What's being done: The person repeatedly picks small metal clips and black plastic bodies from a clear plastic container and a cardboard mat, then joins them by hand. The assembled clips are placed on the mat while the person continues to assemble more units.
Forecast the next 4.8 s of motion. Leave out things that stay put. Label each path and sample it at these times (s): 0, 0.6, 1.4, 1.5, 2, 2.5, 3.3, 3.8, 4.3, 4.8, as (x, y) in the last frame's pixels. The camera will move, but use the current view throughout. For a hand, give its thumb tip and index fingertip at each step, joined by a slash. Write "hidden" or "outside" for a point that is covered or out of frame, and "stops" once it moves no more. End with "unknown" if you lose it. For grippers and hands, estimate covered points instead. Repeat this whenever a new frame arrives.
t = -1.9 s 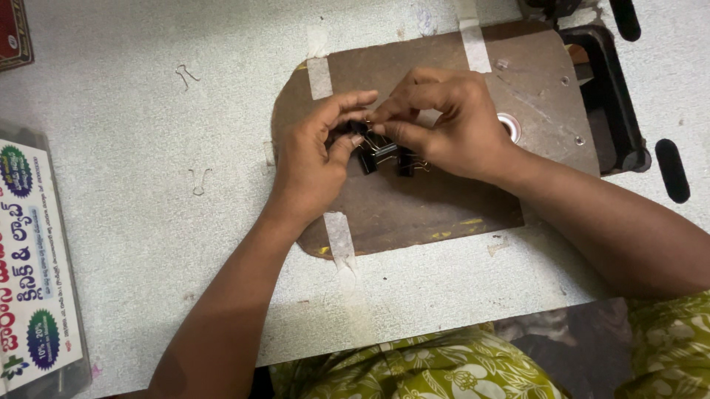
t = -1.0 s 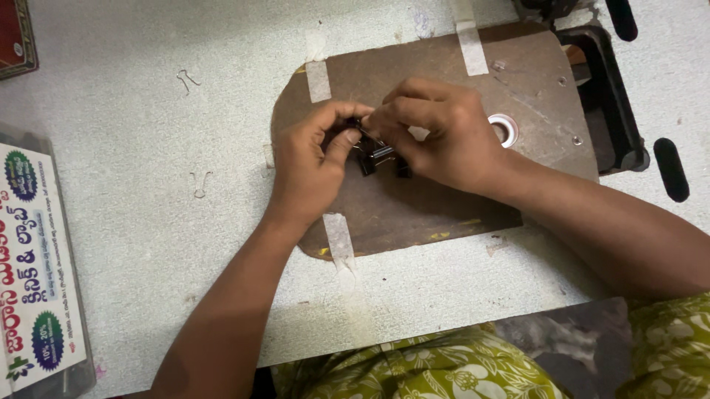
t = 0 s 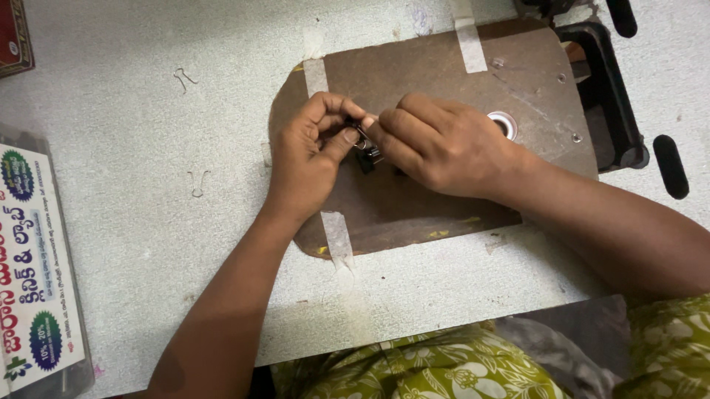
black binder clip: (356, 129) (357, 130) (354, 128) (353, 128) (354, 129) (353, 127) (357, 115) (355, 117) (358, 181) (358, 181)
small black binder clip body: hidden hidden hidden hidden hidden hidden hidden hidden (356, 124) (369, 112)
left hand: (359, 130)/(360, 118) (358, 128)/(362, 119) (356, 127)/(357, 114) (357, 129)/(357, 115) (355, 128)/(359, 117) (356, 127)/(360, 115) (361, 127)/(356, 105) (359, 127)/(362, 109) (342, 152)/(331, 120) (355, 166)/(339, 131)
right hand: (391, 140)/(375, 122) (391, 133)/(376, 123) (386, 130)/(372, 116) (391, 129)/(374, 118) (387, 130)/(373, 121) (386, 132)/(371, 120) (386, 122)/(378, 106) (384, 121)/(375, 113) (391, 133)/(381, 119) (363, 140)/(359, 122)

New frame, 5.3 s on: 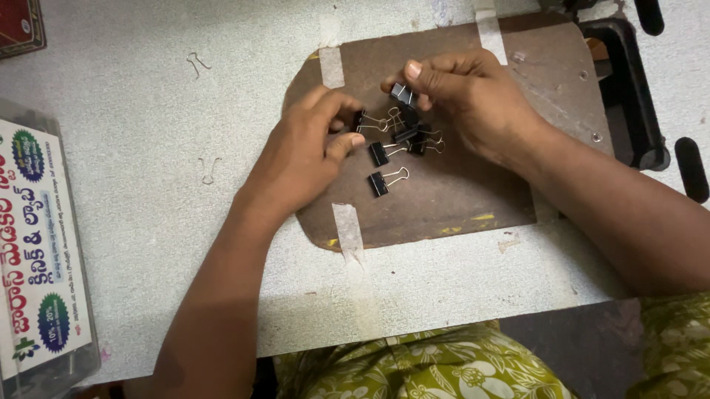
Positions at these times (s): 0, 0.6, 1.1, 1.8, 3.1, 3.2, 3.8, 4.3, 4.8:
small black binder clip body: (403, 94) (385, 119) (379, 112) (309, 177) outside outside hidden hidden hidden
metal wire clip handle: (197, 64) (197, 64) (197, 64) (197, 64) (197, 64) (197, 64) (197, 64) (195, 80) (193, 97)
left hand: (368, 150)/(362, 117) (398, 137)/(373, 122) (405, 135)/(364, 126) (338, 199)/(329, 170) outside outside outside outside (122, 182)/(116, 163)
right hand: (411, 72)/(412, 97) (393, 113)/(404, 106) (400, 103)/(419, 96) (414, 74)/(426, 70) outside outside outside (46, 135)/(58, 104) (155, 111)/(159, 89)

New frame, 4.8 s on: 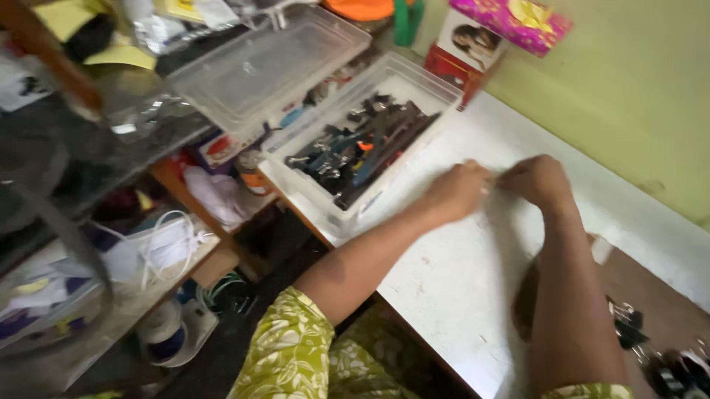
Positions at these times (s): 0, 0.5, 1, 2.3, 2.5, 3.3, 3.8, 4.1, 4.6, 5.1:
small black binder clip body: hidden (472, 172) (471, 179) (517, 200) (548, 235) (593, 246) (598, 248) (600, 229) (592, 238) (592, 242)
metal wire clip handle: (498, 187) (490, 194) (483, 194) hidden hidden (562, 261) (557, 262) (567, 253) (598, 258) hidden
left hand: (479, 191)/(484, 183) (477, 191)/(476, 174) (477, 190)/(474, 183) (509, 179)/(522, 185) (564, 222)/(566, 225) (588, 246)/(608, 233) (606, 241)/(606, 234) (606, 235)/(596, 227) (599, 230)/(594, 229) (604, 230)/(601, 234)
right hand: (502, 181)/(511, 176) (499, 195)/(504, 182) (492, 200)/(497, 186) (530, 184)/(538, 168) (587, 216)/(591, 203) (607, 263)/(603, 254) (603, 268)/(599, 261) (612, 267)/(612, 260) (639, 262)/(641, 256) (587, 289)/(596, 283)

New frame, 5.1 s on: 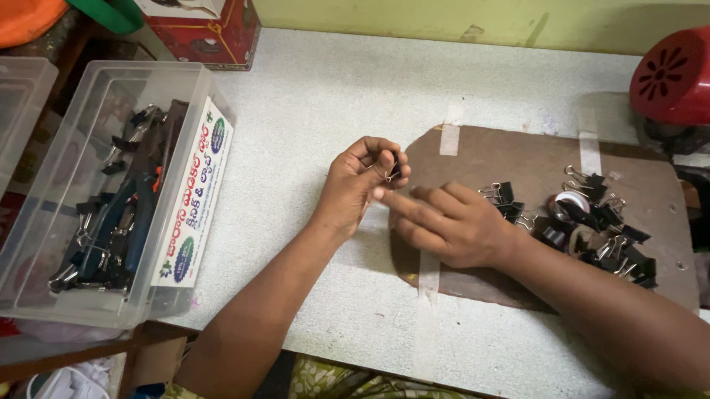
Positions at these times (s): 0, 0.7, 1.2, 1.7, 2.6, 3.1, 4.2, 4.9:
small black binder clip body: (393, 170) (385, 153) (390, 159) (401, 167) (399, 168) (408, 164) (402, 169) (404, 171)
left hand: (392, 152)/(398, 153) (380, 145)/(380, 146) (382, 151)/(390, 148) (397, 157)/(397, 158) (411, 165)/(401, 161) (411, 163)/(405, 160) (408, 158)/(402, 159) (403, 157)/(402, 164)
right hand: (405, 228)/(409, 217) (417, 191)/(424, 188) (417, 197)/(409, 182) (425, 176)/(423, 168) (421, 183)/(423, 171) (429, 173)/(426, 166) (431, 180)/(424, 162) (423, 184)/(422, 175)

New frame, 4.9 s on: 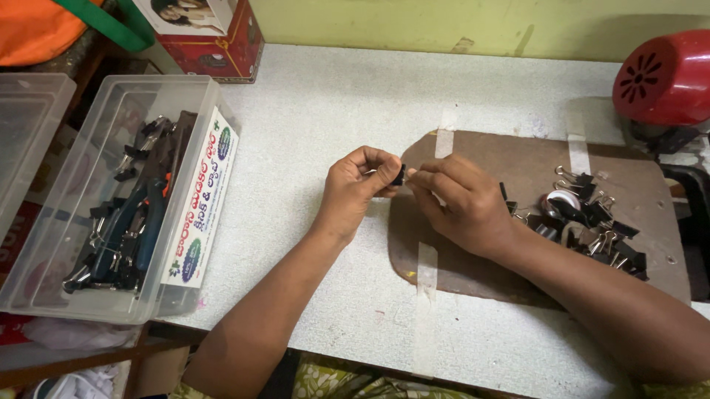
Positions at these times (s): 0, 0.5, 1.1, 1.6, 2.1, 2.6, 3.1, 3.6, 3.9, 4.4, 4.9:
right hand: (416, 186)/(415, 177) (416, 186)/(416, 178) (414, 185)/(416, 176) (418, 188)/(413, 174) (422, 174)/(414, 162) (424, 172)/(420, 160) (419, 179)/(418, 167) stops

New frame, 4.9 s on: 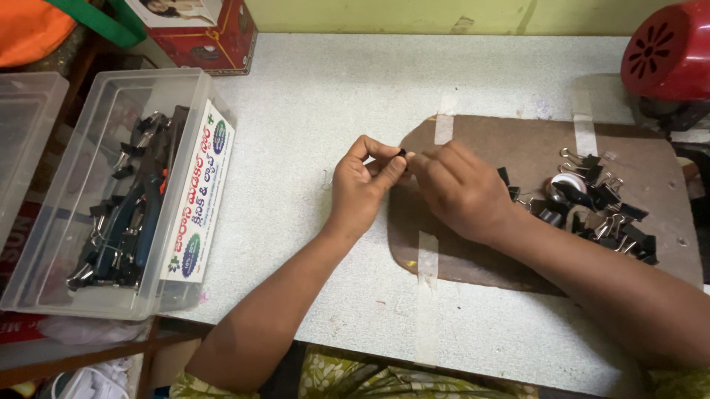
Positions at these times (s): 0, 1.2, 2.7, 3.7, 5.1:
small black binder clip body: (402, 156) (407, 165) (415, 166) (412, 173) (404, 156)
left hand: (402, 157)/(396, 155) (396, 152)/(406, 159) (410, 162)/(413, 158) (412, 163)/(410, 161) (396, 147)/(398, 146)
right hand: (417, 170)/(414, 154) (446, 149)/(433, 152) (445, 159)/(431, 156) (443, 168)/(426, 160) (429, 162)/(422, 146)

